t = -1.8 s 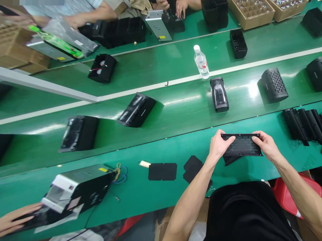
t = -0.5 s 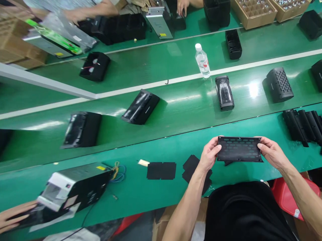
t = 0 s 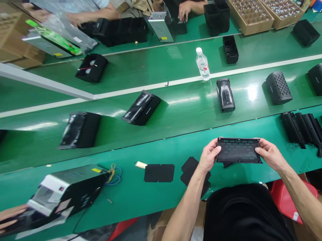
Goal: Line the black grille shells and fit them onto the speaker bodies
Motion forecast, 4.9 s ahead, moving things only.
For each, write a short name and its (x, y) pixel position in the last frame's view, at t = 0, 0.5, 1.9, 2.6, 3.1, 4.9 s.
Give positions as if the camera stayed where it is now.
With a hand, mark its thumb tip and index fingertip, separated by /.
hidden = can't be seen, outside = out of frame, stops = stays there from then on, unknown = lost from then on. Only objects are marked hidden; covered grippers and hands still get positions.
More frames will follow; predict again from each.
black perforated grille shell: (238, 151) (237, 150) (179, 153) (199, 155) (213, 157) (241, 174)
black speaker body: (225, 95) (225, 95) (212, 97) (205, 157) (221, 165) (231, 177)
left hand: (222, 146)/(223, 139) (213, 141)/(221, 137) (176, 147)/(198, 137) (193, 139)/(221, 126) (209, 139)/(238, 131) unknown
right hand: (255, 148)/(253, 142) (256, 144)/(253, 144) (217, 99)/(220, 98) (224, 148)/(230, 119) (233, 155)/(237, 125) (241, 159)/(249, 124)

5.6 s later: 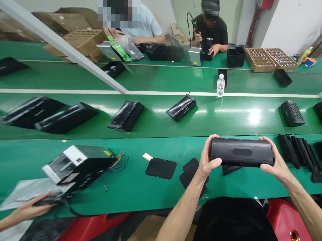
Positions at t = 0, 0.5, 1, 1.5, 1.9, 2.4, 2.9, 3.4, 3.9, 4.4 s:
black perforated grille shell: hidden (237, 140) (243, 114) (266, 109) stops
black speaker body: hidden (237, 139) (242, 114) (265, 110) stops
black fabric liner: (231, 169) (231, 169) (231, 169) (231, 169) (231, 169) (233, 164) (234, 172) (236, 183) (248, 155) (246, 157)
black perforated grille shell: hidden hidden hidden hidden hidden (303, 152) (247, 153) (245, 153) (245, 153) (247, 156)
left hand: (220, 160)/(217, 136) (223, 147)/(220, 137) (215, 140)/(215, 142) (217, 157)/(218, 161) (231, 159)/(229, 164) (228, 164)/(227, 165) (227, 180)/(229, 182) (235, 176)/(238, 177) (252, 156)/(255, 158) (238, 161)/(243, 163)
right hand: (259, 165)/(262, 139) (252, 151)/(252, 145) (253, 125)/(250, 130) unknown

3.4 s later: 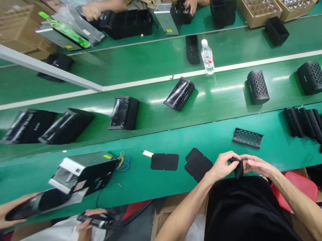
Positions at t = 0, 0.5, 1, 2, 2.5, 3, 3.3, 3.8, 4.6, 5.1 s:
black fabric liner: (238, 168) (249, 140) (247, 140) (246, 148) (244, 154) stops
black perforated grille shell: (247, 138) (247, 138) (249, 138) (247, 147) (245, 154) (245, 152) stops
left hand: (237, 162)/(240, 162) (254, 140)/(257, 142) (239, 144)/(245, 145) (234, 142)/(231, 136) (227, 146)/(229, 140) (227, 147)/(227, 139) (227, 148)/(227, 139) (225, 152)/(227, 139) stops
right hand: (247, 160)/(238, 159) (252, 146)/(247, 136) (254, 148)/(253, 144) (261, 142)/(261, 138) (262, 148)/(261, 144) (263, 146)/(262, 143) (262, 144)/(261, 142) (261, 144)/(260, 142) stops

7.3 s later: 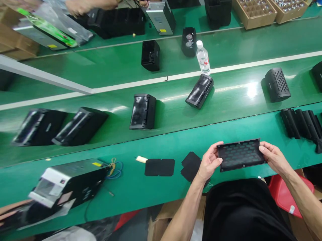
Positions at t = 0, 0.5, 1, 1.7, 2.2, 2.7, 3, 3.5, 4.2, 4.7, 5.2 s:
black fabric liner: (241, 155) (238, 153) (233, 149) (222, 151) (191, 149) (196, 149) (212, 149) hidden hidden hidden hidden
black perforated grille shell: (241, 155) (238, 153) (233, 148) (222, 151) (191, 149) (196, 149) (212, 149) (219, 155) (220, 148) (223, 141) (217, 131)
black speaker body: (200, 92) (200, 92) (200, 92) (200, 92) (220, 106) (251, 126) (238, 155) (218, 176) (224, 163) (225, 152) (223, 152)
left hand: (222, 159)/(222, 143) (221, 159)/(221, 143) (217, 155)/(217, 141) (206, 136)/(223, 148) (180, 146)/(202, 142) (182, 144)/(204, 138) (198, 145)/(220, 138) (210, 154)/(236, 135) (215, 151)/(234, 127) (216, 138)/(237, 125) (216, 140)/(229, 120)
right hand: (258, 147)/(255, 148) (256, 142)/(251, 147) (247, 139)/(247, 142) (229, 130)/(230, 138) unknown

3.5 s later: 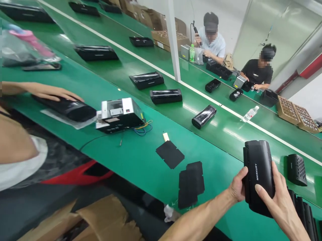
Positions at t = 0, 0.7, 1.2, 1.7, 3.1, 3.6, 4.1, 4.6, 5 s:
black perforated grille shell: (247, 174) (251, 169) (250, 168) (251, 158) (262, 170) (265, 165) (265, 162) (270, 162) (262, 163)
black speaker body: (260, 177) (264, 173) (263, 169) (262, 169) (262, 175) (265, 172) (266, 170) (271, 172) (262, 172)
left hand: (247, 167)/(263, 168) (254, 166)/(265, 163) (251, 161)/(264, 164) (255, 161)/(260, 158) (243, 168)/(246, 147) (244, 171)/(244, 144) (242, 170)/(243, 144) (242, 176)/(244, 144) (242, 168)/(239, 147)
right hand: (259, 181)/(273, 161) (263, 181)/(277, 159) (263, 176)/(274, 156) (260, 175)/(274, 156) (271, 204)/(279, 182) (277, 201)/(284, 176) (276, 199)/(283, 172) (277, 204)/(284, 176) (272, 192)/(273, 174)

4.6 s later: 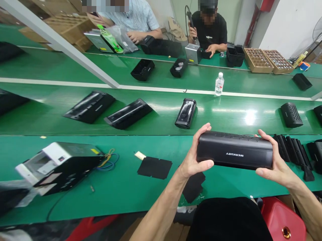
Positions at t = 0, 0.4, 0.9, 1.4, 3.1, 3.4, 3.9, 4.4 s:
black perforated grille shell: (235, 137) (234, 138) (234, 139) (239, 159) (236, 170) (239, 136) (258, 111) (258, 111)
black speaker body: (235, 151) (234, 150) (235, 146) (238, 161) (236, 172) (237, 138) (257, 112) (257, 112)
left hand: (212, 165)/(207, 128) (215, 153)/(210, 131) (214, 150)/(216, 140) (234, 177)/(229, 143) unknown
right hand: (256, 171)/(260, 137) (252, 158)/(253, 138) (251, 163)/(257, 136) (245, 178)/(241, 149) (248, 173)/(246, 176) (248, 142)/(245, 146) (257, 125)/(253, 128) (293, 163)/(294, 165)

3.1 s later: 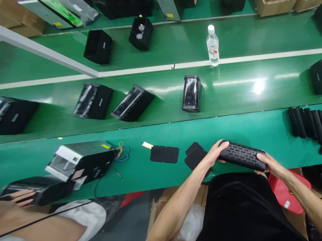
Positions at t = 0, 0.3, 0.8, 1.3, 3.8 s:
black perforated grille shell: (242, 156) (244, 118) (270, 82) stops
black speaker body: (242, 157) (243, 120) (269, 83) stops
right hand: (256, 156)/(254, 156) (256, 123)/(253, 126) (268, 101)/(263, 104) (309, 140)/(309, 141) (279, 136)/(278, 135)

